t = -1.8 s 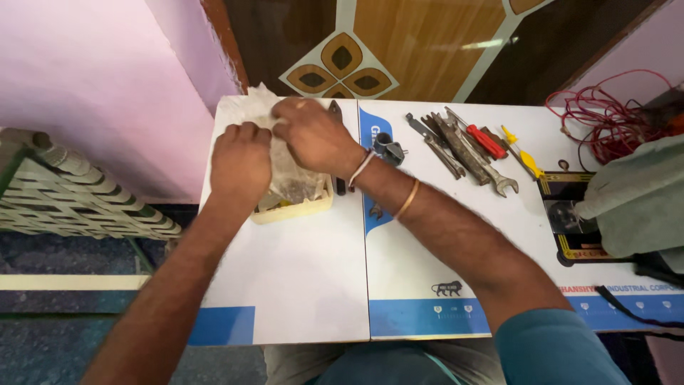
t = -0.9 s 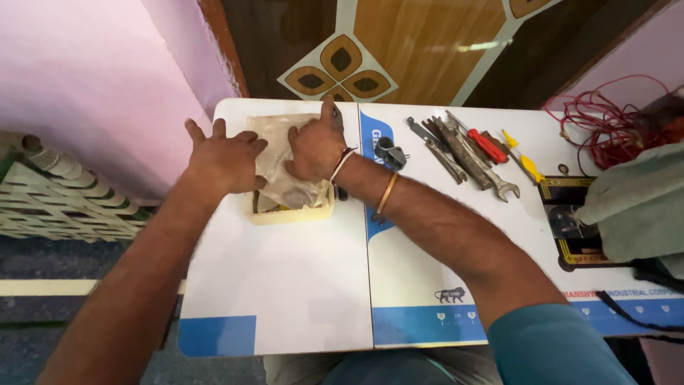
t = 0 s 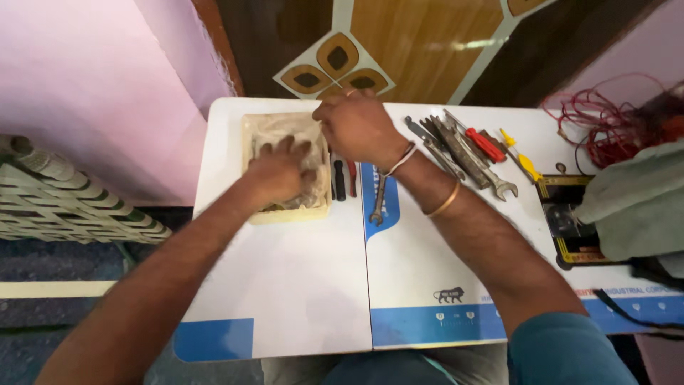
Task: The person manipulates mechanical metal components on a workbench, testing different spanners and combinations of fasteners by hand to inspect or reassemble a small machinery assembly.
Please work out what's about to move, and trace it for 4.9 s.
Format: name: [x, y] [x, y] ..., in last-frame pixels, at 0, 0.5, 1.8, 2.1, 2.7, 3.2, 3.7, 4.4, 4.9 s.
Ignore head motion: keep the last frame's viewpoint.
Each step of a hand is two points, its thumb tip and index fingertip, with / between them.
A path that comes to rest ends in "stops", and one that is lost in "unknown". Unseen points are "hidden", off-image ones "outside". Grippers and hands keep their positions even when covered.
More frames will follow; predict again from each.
crumpled thin plastic bag: [289, 155] [300, 167] [343, 134] [424, 162] [438, 181] [384, 117] [276, 174] [287, 195] [288, 203]
yellowish plastic parts pouch: hidden hidden [287, 177] [293, 170] [289, 167] [256, 105] [146, 115] [216, 122] [296, 137]
clear bag of metal fasteners: hidden hidden hidden hidden hidden hidden hidden [235, 123] [306, 130]
left hand: [312, 177]/[303, 142] [289, 152]/[284, 125] [296, 118]/[289, 92] [288, 155]/[275, 121] [283, 146]/[267, 121] [229, 86]/[227, 78] [93, 69]/[93, 57] [190, 90]/[196, 88] [267, 107]/[271, 91]
right hand: [326, 126]/[319, 121] [338, 134]/[330, 125] [351, 110]/[345, 90] [425, 141]/[415, 130] [447, 158]/[431, 143] [396, 85]/[387, 63] [293, 142]/[275, 105] [301, 185]/[294, 178] [322, 122]/[307, 117]

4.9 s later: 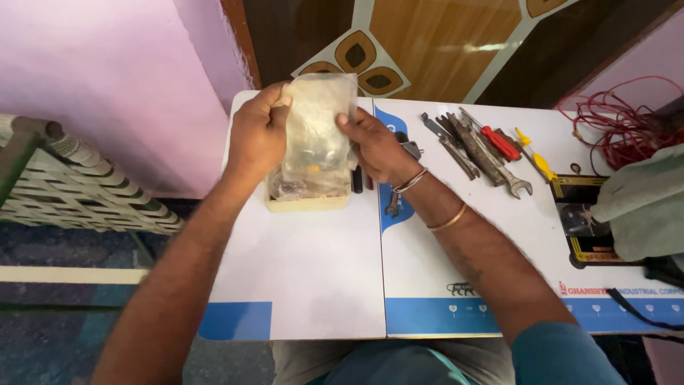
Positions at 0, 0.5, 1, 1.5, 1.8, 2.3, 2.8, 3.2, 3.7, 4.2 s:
yellowish plastic parts pouch: [315, 128] [303, 142] [301, 151] [303, 154] [308, 158] [309, 157] [303, 168] hidden hidden hidden
clear bag of metal fasteners: [324, 123] [375, 97] [415, 107] [425, 105] [429, 106] [412, 111] [314, 112] [310, 140] [313, 145] [301, 144]
left hand: [288, 99]/[293, 83] [286, 107]/[289, 88] [277, 119]/[275, 108] [293, 112]/[292, 106] [299, 137]/[297, 119] [329, 171]/[328, 136] [310, 131]/[300, 99] [293, 145]/[283, 111] [332, 169]/[325, 130] [322, 169]/[316, 129]
right hand: [340, 116]/[324, 111] [403, 95]/[385, 95] [447, 106]/[428, 103] [461, 105]/[436, 97] [463, 108]/[440, 104] [448, 111]/[427, 111] [335, 101]/[328, 95] [338, 111]/[335, 80] [380, 142]/[375, 130] [419, 156]/[420, 144]

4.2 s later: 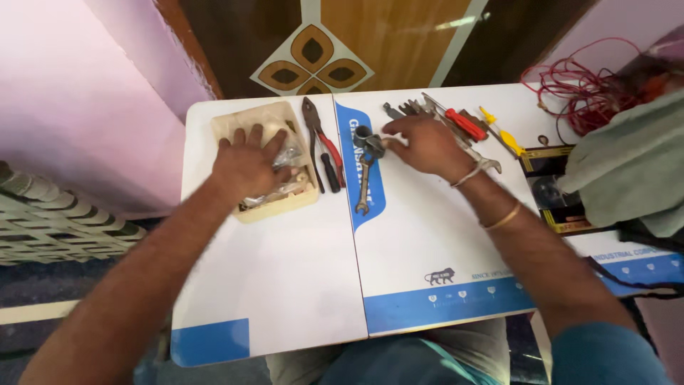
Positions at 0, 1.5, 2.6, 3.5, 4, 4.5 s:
left hand: [292, 173]/[281, 133] [248, 163]/[251, 161] [276, 174]/[281, 166] [231, 201]/[242, 196] [228, 192]/[241, 191] [234, 182]/[239, 179]
right hand: [387, 147]/[388, 135] [380, 156]/[378, 144] [378, 160]/[375, 142] [378, 161]/[376, 141] [371, 156]/[371, 143] [271, 201]/[263, 189]

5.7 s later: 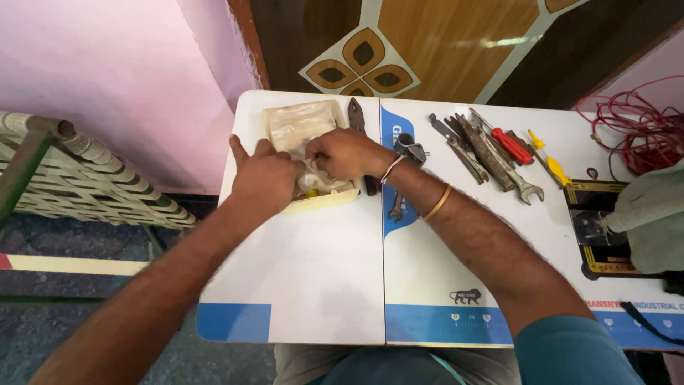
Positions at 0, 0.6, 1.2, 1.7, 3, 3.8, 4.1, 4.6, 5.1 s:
gray metal bracket assembly: [410, 150] [410, 150] [410, 150] [411, 147] [413, 165] [423, 121] [401, 107] [412, 118] [417, 127]
small open-ended spanner: [398, 203] [398, 203] [398, 203] [398, 203] [398, 203] [398, 203] [408, 191] [444, 185] [462, 144]
left hand: [293, 187]/[297, 175] [287, 193]/[295, 196] [295, 182]/[301, 164] [354, 195]/[364, 183] [421, 170]/[410, 147] [424, 129]/[433, 117] [395, 110]/[399, 100] [400, 109]/[413, 111] [399, 120]/[415, 117]
right hand: [317, 164]/[312, 162] [324, 175]/[313, 174] [418, 118]/[418, 111] [415, 150]/[415, 137] [432, 163]/[420, 158] [437, 139]/[431, 126] [399, 193]/[404, 171] [427, 179]/[421, 166] [449, 150]/[436, 128]

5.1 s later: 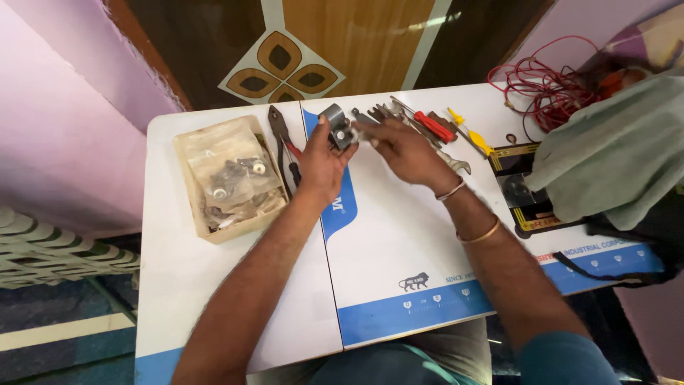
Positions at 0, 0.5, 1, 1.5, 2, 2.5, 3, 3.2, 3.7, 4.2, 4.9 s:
small open-ended spanner: [372, 140] [365, 130] [358, 148] [361, 134] [360, 159] [361, 139] [356, 147] [346, 160] [348, 129] [357, 159] [352, 136]
left hand: [321, 121]/[338, 115] [329, 129]/[345, 123] [332, 125]/[344, 120] [338, 126]/[353, 130] [337, 128]/[345, 117] [333, 127]/[346, 119] [330, 126]/[339, 118] [330, 127]/[338, 116] [331, 126]/[342, 120] [339, 126]/[340, 112] [327, 127]/[334, 114]
right hand: [373, 143]/[356, 124] [370, 133]/[362, 131] [371, 152]/[355, 137] [389, 139]/[360, 130] [375, 165]/[361, 147] [379, 143]/[360, 136] [372, 150]/[349, 131] [364, 167]/[354, 148] [368, 136]/[353, 123] [366, 161]/[357, 150] [377, 140]/[359, 134]

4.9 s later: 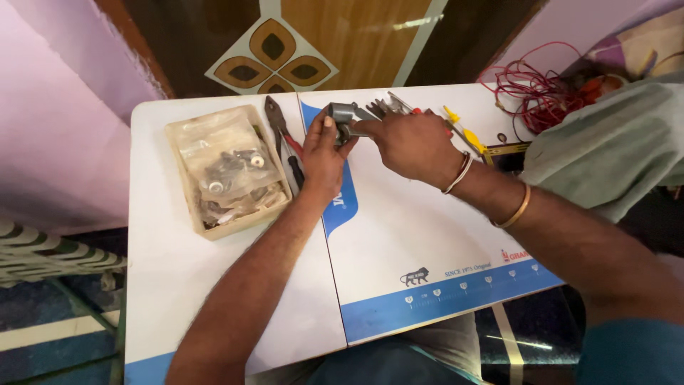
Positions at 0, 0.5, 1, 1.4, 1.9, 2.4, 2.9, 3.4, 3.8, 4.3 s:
gray metal bracket assembly: [342, 121] [351, 122] [354, 129] [360, 125] [368, 129] [361, 119] [367, 120] [360, 112] [350, 116] [347, 111]
small open-ended spanner: [366, 132] [368, 133] [378, 127] [387, 123] [397, 119] [392, 117] [398, 120] [396, 107] [368, 137] [382, 121]
left hand: [327, 121]/[334, 108] [332, 122]/[342, 106] [340, 122]/[358, 119] [354, 154]/[366, 117] [365, 150]/[366, 139] [361, 142]/[366, 140] [354, 135]/[365, 135] [344, 130]/[360, 123] [341, 123]/[355, 140] [337, 122]/[355, 130]
right hand: [382, 136]/[363, 129] [390, 138]/[375, 136] [390, 130]/[382, 122] [401, 119]/[394, 115] [407, 110]/[402, 111] [391, 111]/[402, 109] [401, 119]/[409, 114] [396, 108]/[402, 103] [379, 136]/[383, 130] [393, 120]/[384, 123]

